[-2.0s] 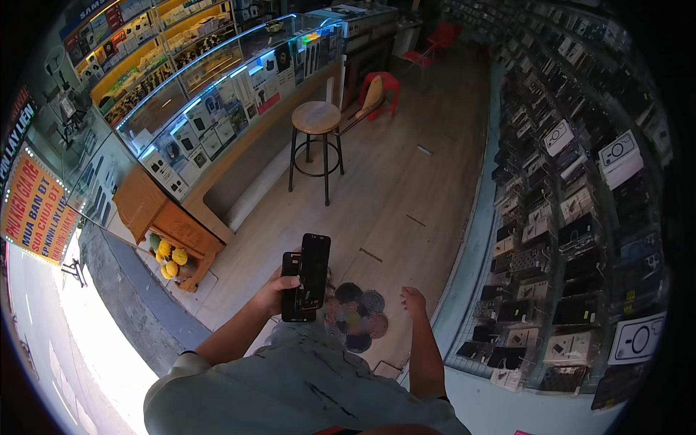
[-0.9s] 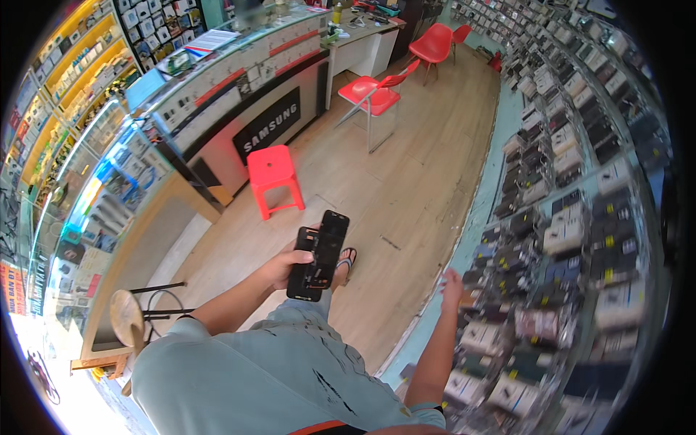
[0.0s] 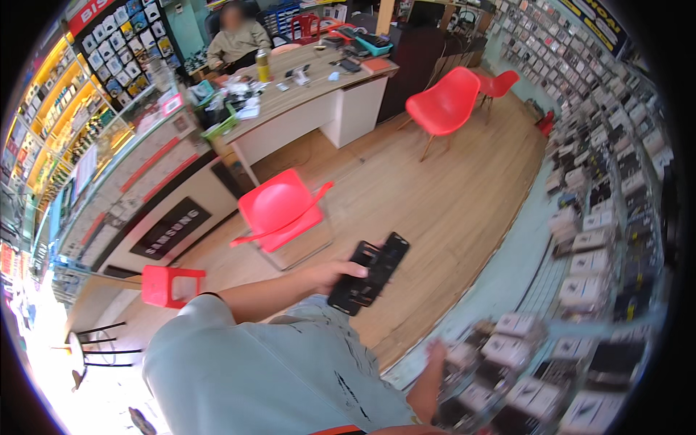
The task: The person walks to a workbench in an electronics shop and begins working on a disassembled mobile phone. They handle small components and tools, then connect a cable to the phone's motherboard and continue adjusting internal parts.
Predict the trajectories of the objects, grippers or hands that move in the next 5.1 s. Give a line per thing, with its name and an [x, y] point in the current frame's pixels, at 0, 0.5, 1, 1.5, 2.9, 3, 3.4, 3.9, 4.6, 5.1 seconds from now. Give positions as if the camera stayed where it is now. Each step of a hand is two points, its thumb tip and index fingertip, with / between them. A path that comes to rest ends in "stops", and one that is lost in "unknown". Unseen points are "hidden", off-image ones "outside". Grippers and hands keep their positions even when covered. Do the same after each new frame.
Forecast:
black phone screen assembly with orange flex cable: [381, 269] [482, 108] [507, 75] [515, 59] [475, 17] [469, 11] outside outside outside outside
black replacement phone screen with white label: [348, 284] [473, 113] [504, 78] [513, 61] [477, 20] [472, 14] [445, 1] outside outside outside
left hand: [363, 273]/[385, 261] [479, 104]/[481, 113] [505, 71]/[506, 79] [514, 56]/[514, 61] [477, 16]/[472, 18] [472, 11]/[466, 12] outside outside outside outside
right hand: [439, 336]/[433, 336] [440, 282]/[436, 284] [512, 182]/[508, 185] [515, 151]/[513, 155] [488, 65]/[489, 66] [478, 54]/[480, 54] [449, 29]/[450, 30] [414, 14]/[415, 15] outside outside

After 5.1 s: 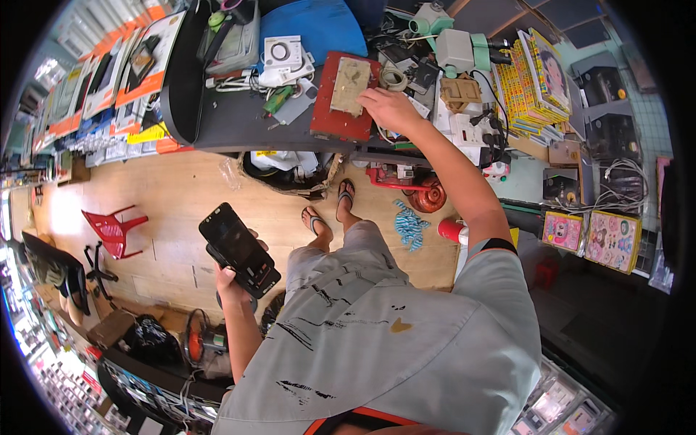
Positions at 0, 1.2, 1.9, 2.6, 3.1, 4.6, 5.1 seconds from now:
black phone screen assembly with orange flex cable: [235, 243] [175, 217] [87, 224] [76, 206] [55, 155] [58, 155] [58, 149]
black replacement phone screen with white label: [234, 274] [186, 247] [90, 242] [78, 223] [53, 173] [56, 172] [56, 165]
white USB charger: hidden hidden hidden [110, 2] [119, 46] stops
left hand: [233, 269]/[240, 226] [170, 238]/[176, 205] [82, 237]/[91, 214] [70, 220]/[81, 197] [48, 166]/[62, 145] [51, 167]/[63, 148] [51, 160]/[64, 140]
right hand: [372, 106]/[361, 99] [300, 14]/[306, 13] unknown

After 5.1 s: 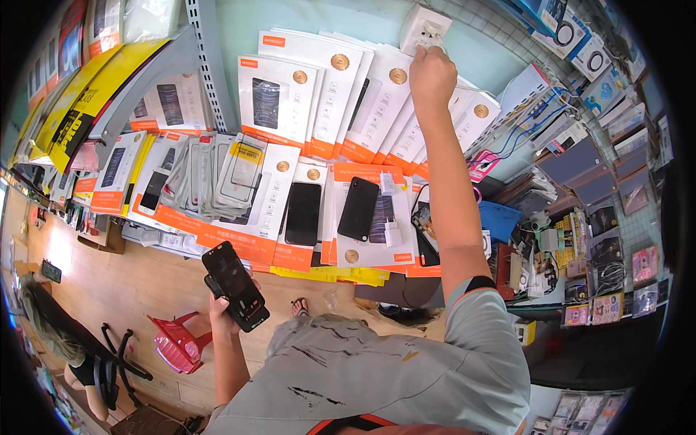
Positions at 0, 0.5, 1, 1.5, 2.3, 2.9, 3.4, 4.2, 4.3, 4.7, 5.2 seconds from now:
black phone screen assembly with orange flex cable: [233, 281] [254, 296] [431, 340] [490, 346] [514, 315] [530, 316] [529, 315] [522, 317] [522, 315] [513, 323] [503, 324]
black replacement phone screen with white label: [233, 308] [253, 324] [420, 361] [481, 365] [512, 333] [531, 333] [530, 332] [523, 334] [523, 335] [515, 343] [504, 344]
white power plug with cord: [432, 42] [422, 41] [412, 39] [412, 39] hidden hidden hidden hidden hidden hidden hidden
left hand: [226, 299]/[236, 264] [245, 321]/[263, 280] [429, 360]/[429, 332] [492, 355]/[488, 338] [520, 326]/[507, 308] [537, 329]/[523, 308] [536, 325]/[521, 307] [530, 326]/[515, 306] [529, 326]/[516, 305] [520, 336]/[506, 312] [508, 338]/[497, 312]
right hand: [418, 49]/[426, 60] [414, 71]/[429, 64] [463, 329]/[455, 327] [494, 303]/[481, 302] [507, 288]/[485, 292] [530, 293]/[535, 281] [531, 292]/[534, 282] [493, 312]/[487, 311] [489, 310]/[481, 308] [481, 306]/[474, 303] [486, 305]/[480, 305]

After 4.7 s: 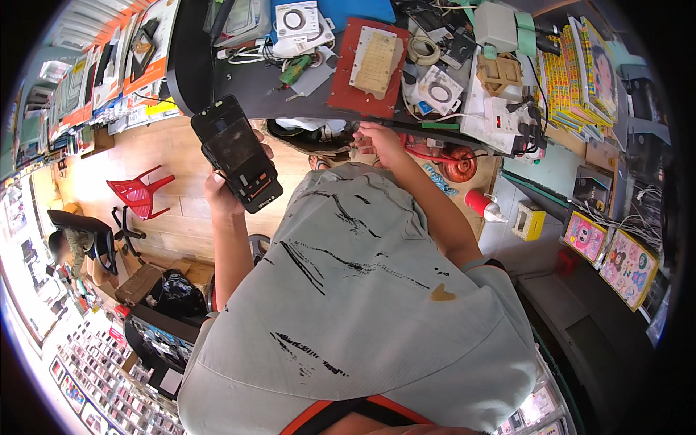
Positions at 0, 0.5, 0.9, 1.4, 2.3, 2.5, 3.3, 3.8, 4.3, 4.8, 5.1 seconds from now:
black phone screen assembly with orange flex cable: [234, 148] [215, 144] [229, 137] [283, 159] [302, 165] [299, 165] [262, 130] [243, 117] [265, 139] [290, 119] [294, 119]
black replacement phone screen with white label: [246, 192] [226, 186] [236, 177] [306, 205] [330, 205] [331, 209] [283, 174] [238, 150] [268, 164] [292, 140] [298, 139]
black power cord: hidden hidden hidden hidden hidden hidden [634, 160] [483, 3] [394, 21] [392, 20] [383, 20]
left hand: [216, 178]/[246, 124] [197, 173]/[228, 123] [211, 163]/[239, 117] [277, 190]/[283, 140] [303, 197]/[298, 146] [301, 196]/[298, 145] [249, 159]/[271, 112] [228, 134]/[252, 105] [255, 148]/[270, 131] [281, 124]/[295, 116] [285, 122]/[298, 115]
right hand: [362, 128]/[360, 124] [369, 128]/[366, 127] [526, 91]/[519, 92] [514, 54]/[519, 53] [509, 43]/[514, 44] [507, 40]/[512, 41] [652, 159]/[645, 164] outside [388, 5]/[394, 17] [381, 18]/[385, 27] [373, 21]/[382, 31]

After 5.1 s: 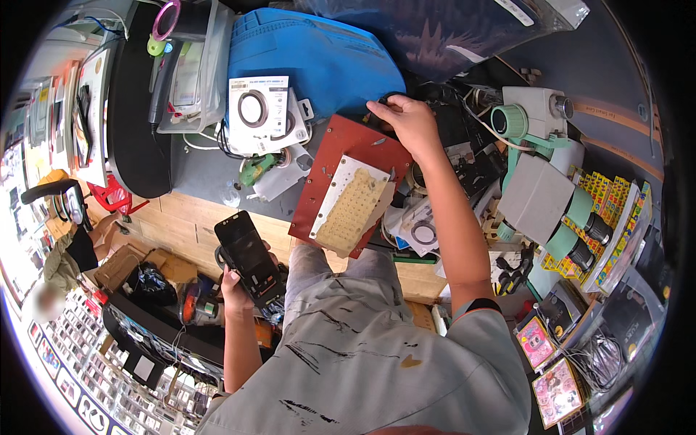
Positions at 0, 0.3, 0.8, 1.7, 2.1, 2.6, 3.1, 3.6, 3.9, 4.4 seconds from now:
black phone screen assembly with orange flex cable: [248, 254] [246, 257] [244, 259] [260, 252] [224, 240] [212, 234] [212, 225] [209, 224] [202, 234] [205, 249]
black replacement phone screen with white label: [250, 286] [247, 287] [244, 286] [262, 277] [228, 268] [216, 263] [214, 255] [213, 254] [207, 264] [209, 275]
black power cord: [389, 101] [390, 102] [380, 118] hidden hidden hidden hidden hidden hidden [448, 207]
left hand: [236, 272]/[255, 236] [234, 275]/[253, 239] [234, 278]/[252, 242] [248, 264]/[264, 237] [213, 253]/[232, 226] [199, 245]/[220, 221] [197, 236]/[219, 212] [195, 237]/[217, 211] [188, 248]/[208, 218] [193, 262]/[211, 234]
right hand: [373, 103]/[383, 116] [373, 108]/[387, 121] [355, 125]/[375, 138] [361, 111]/[380, 115] [357, 108]/[377, 112] [366, 103]/[386, 108] [362, 94]/[379, 100] [357, 98]/[374, 103] [354, 90]/[376, 92] [377, 178]/[387, 172]

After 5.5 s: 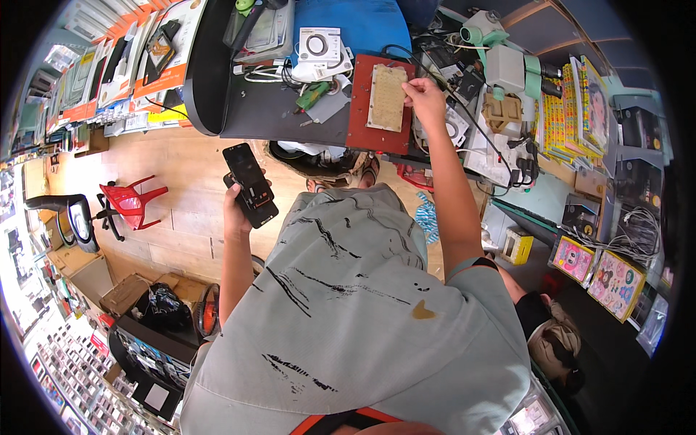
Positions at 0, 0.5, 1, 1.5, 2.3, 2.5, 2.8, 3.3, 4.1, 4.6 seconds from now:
black phone screen assembly with orange flex cable: [248, 176] [251, 173] [252, 167] [256, 164] [257, 166] [263, 163] [299, 145] [333, 156] [371, 107] [403, 96]
black replacement phone screen with white label: [247, 206] [249, 202] [251, 196] [254, 194] [254, 196] [259, 194] [280, 171] [309, 179] [299, 164] [269, 166]
left hand: [236, 184]/[255, 168] [238, 181]/[258, 164] [239, 174]/[259, 158] [243, 170]/[264, 155] [245, 173]/[265, 158] [248, 171]/[271, 153] [282, 155]/[307, 133] [312, 164]/[339, 144] [266, 135]/[303, 118] [261, 153]/[271, 147]
right hand: [403, 84]/[407, 85] [401, 83]/[406, 84] [403, 84]/[408, 86] [401, 118]/[404, 120] [414, 140]/[413, 147] [398, 157]/[397, 163] [356, 149]/[354, 143] [353, 147]/[352, 145] [389, 98]/[387, 99] [420, 88]/[421, 88]

